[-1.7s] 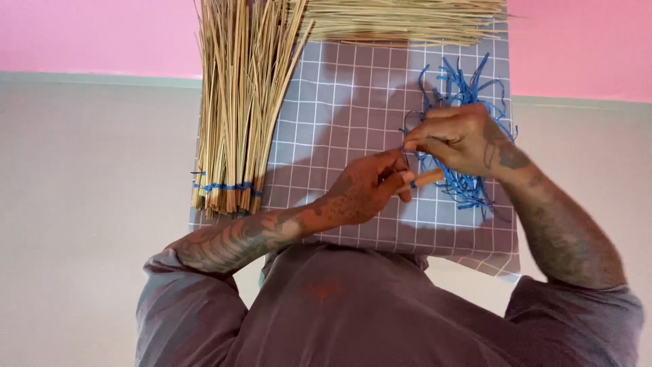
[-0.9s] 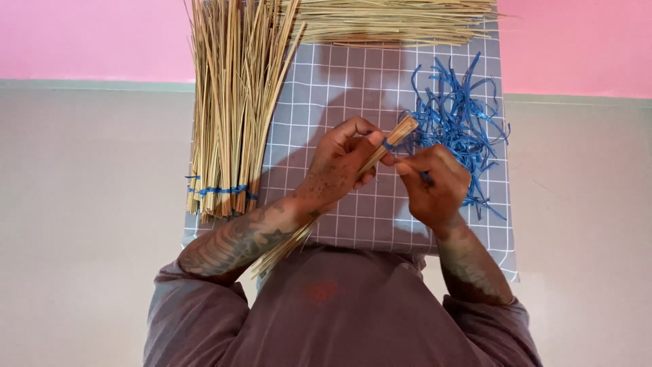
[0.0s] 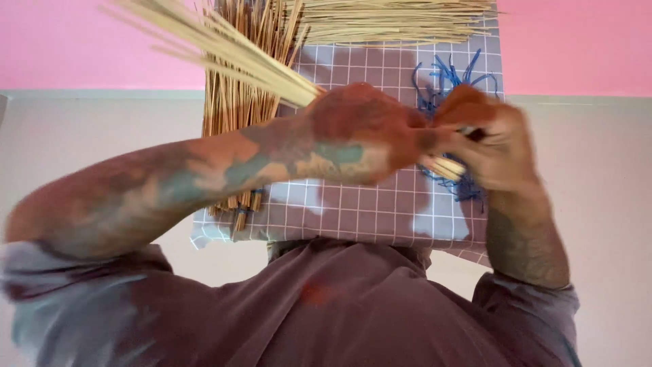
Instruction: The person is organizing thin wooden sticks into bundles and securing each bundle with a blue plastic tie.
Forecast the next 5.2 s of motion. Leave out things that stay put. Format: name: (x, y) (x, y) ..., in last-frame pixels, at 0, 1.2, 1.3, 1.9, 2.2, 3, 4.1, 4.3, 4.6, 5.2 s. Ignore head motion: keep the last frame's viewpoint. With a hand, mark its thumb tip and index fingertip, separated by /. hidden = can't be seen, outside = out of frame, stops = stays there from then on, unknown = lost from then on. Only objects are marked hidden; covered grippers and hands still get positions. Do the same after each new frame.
small bundle of wooden sticks: (290, 88) (362, 74) (366, 76) (357, 75) (358, 74) (361, 71) (359, 78) (360, 83) (370, 89) (378, 93)
blue plastic tie: hidden (377, 147) (371, 145) (357, 140) (356, 139) (355, 139) (354, 151) (353, 157) (354, 160) (350, 164)
left hand: (439, 157)/(469, 145) (381, 148)/(375, 129) (378, 142)/(374, 126) (357, 143)/(359, 126) (358, 141)/(358, 130) (357, 139)/(358, 129) (351, 146)/(357, 143) (353, 150)/(356, 149) (354, 159)/(356, 156) (352, 167)/(355, 165)
right hand: (427, 137)/(433, 139) (394, 141)/(385, 148) (389, 139)/(380, 149) (372, 142)/(371, 144) (369, 144)/(368, 141) (375, 140)/(364, 167) (360, 152)/(363, 154) (358, 154)/(360, 156) (362, 157)/(358, 159) (355, 160)/(352, 163)

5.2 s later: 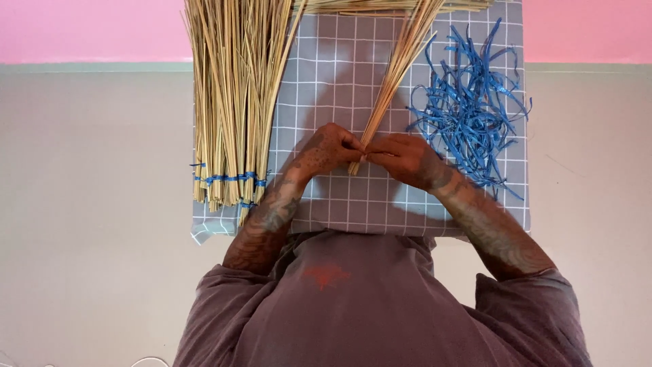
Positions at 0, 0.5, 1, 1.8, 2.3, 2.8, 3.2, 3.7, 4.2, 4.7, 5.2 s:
left hand: (363, 158)/(366, 156) (364, 158)/(370, 151) (361, 148)/(365, 144) stops
right hand: (368, 154)/(365, 157) (365, 152)/(364, 150) (366, 151)/(368, 153) (372, 151)/(382, 159) (372, 151)/(371, 157) (377, 148)/(380, 138) (378, 149)/(384, 153) (376, 155)/(376, 156) (370, 158)/(373, 158) (366, 145)/(363, 146) (369, 143)/(373, 138)

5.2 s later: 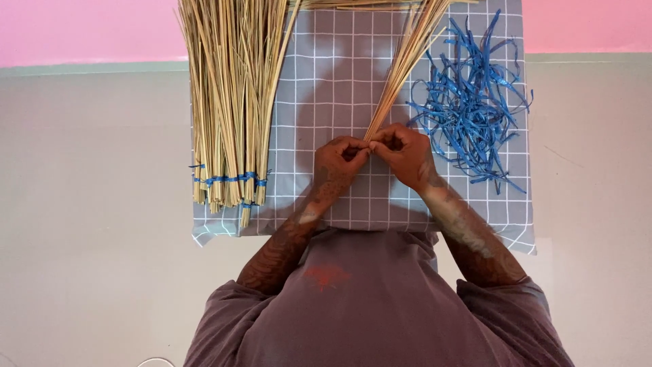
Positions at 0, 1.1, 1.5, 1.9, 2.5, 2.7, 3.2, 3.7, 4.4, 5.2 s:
small bundle of wooden sticks: (397, 75) (403, 79) (403, 80) (402, 79) (399, 79) (401, 77) (404, 78) (403, 78) (392, 91) (255, 82)
blue plastic tie: (368, 146) (372, 149) (372, 147) (372, 147) (368, 146) (366, 145) (363, 145) (364, 147) (345, 161) hidden
left hand: (369, 145)/(368, 142) (372, 149)/(368, 144) (370, 149)/(367, 140) (375, 148)/(371, 146) (358, 142)/(356, 146) (355, 140)/(355, 143) (353, 138)/(356, 136) (359, 138)/(360, 143) (341, 155)/(340, 157) (256, 147)/(252, 136)
right hand: (370, 141)/(374, 136) (379, 143)/(376, 147) (380, 139)/(381, 147) (378, 142)/(376, 149) (376, 142)/(377, 148) (374, 143)/(373, 150) (371, 144)/(370, 145) (368, 144)/(370, 146) (401, 98)/(401, 87) (295, 47)/(259, 33)

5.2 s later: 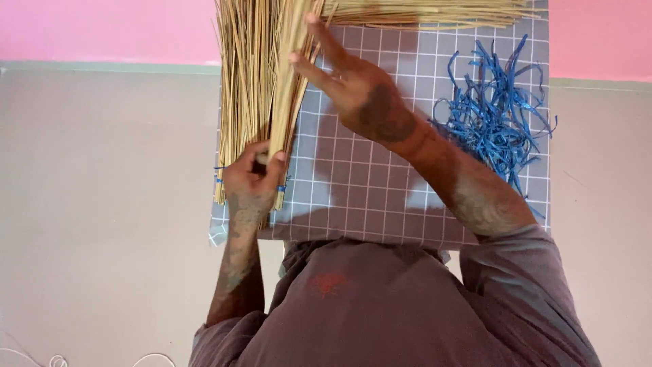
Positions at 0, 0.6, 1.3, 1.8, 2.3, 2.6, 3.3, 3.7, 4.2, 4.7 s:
small bundle of wooden sticks: (285, 92) (254, 94) hidden hidden hidden hidden hidden hidden hidden hidden
left hand: (281, 154)/(277, 143) (263, 155)/(241, 141) (298, 151)/(268, 114) (299, 106)/(236, 42) (270, 98)/(219, 67) (270, 100)/(221, 68) (271, 116)/(224, 82) (278, 124)/(224, 80) (307, 137)/(262, 77) (396, 175)/(393, 134)
right hand: (328, 62)/(296, 48) (419, 132)/(411, 111) (443, 141)/(440, 129) (357, 116)/(356, 89) (269, 99)/(275, 71) (273, 101)/(287, 66) (276, 128)/(284, 95) (283, 128)/(289, 97) (315, 121)/(317, 89) outside

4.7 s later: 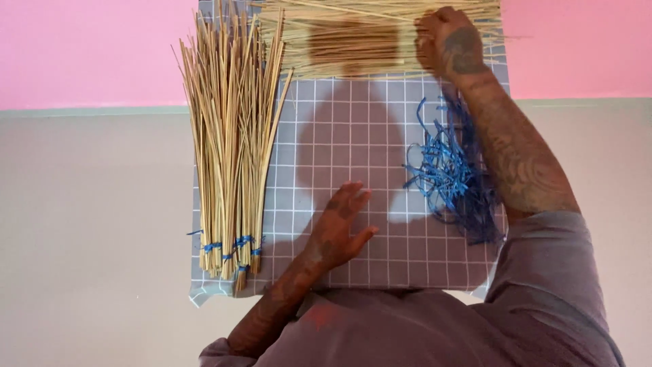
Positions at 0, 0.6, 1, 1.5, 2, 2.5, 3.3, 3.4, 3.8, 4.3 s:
few thin wooden sticks: hidden hidden hidden (366, 3) outside (386, 92) (373, 113) (372, 114) (378, 115) (381, 111)
left hand: (375, 230)/(368, 193) (372, 206)/(369, 183) (372, 203)/(368, 183) (370, 203)/(367, 184) (365, 200)/(364, 184) (351, 128)/(351, 106) (378, 114)/(384, 107) (379, 116)/(385, 110) (385, 118)/(388, 108) (387, 117)/(389, 113)
right hand: (427, 38)/(416, 22) (390, 17)/outside (378, 14)/outside (358, 19)/(363, 16) outside (392, 110)/(390, 101) (383, 141)/(378, 146) (384, 140)/(381, 142) (382, 146)/(387, 144) (387, 142)/(389, 148)

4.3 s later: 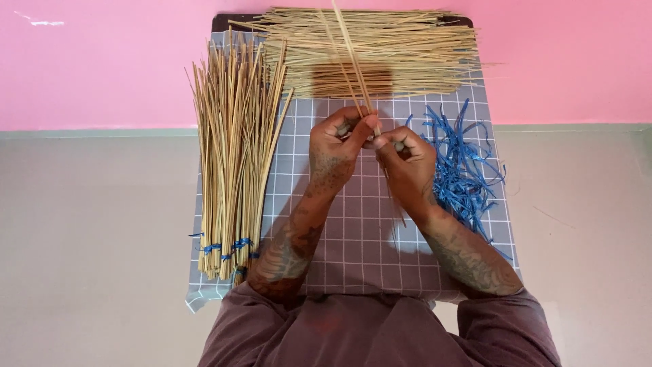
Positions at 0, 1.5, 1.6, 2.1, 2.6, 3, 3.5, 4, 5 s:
few thin wooden sticks: (368, 110) (372, 121) (372, 122) (386, 145) (371, 134) (470, 103) (412, 103) (394, 109) (259, 169)
left hand: (373, 114)/(375, 111) (378, 101)/(366, 75) (356, 69)/(341, 32) (362, 62)/(350, 15) (336, 52)/(309, 11) (320, 133)/(320, 119) (365, 171)/(376, 169) (360, 175)/(365, 172) (359, 200)/(364, 188)
right hand: (374, 137)/(376, 143) (380, 153)/(385, 144) (380, 160)/(382, 156) (391, 171)/(391, 170) (379, 170)/(377, 156) (464, 96)/(475, 99) (426, 102)/(406, 98) (364, 141)/(365, 132) (377, 162)/(373, 159)

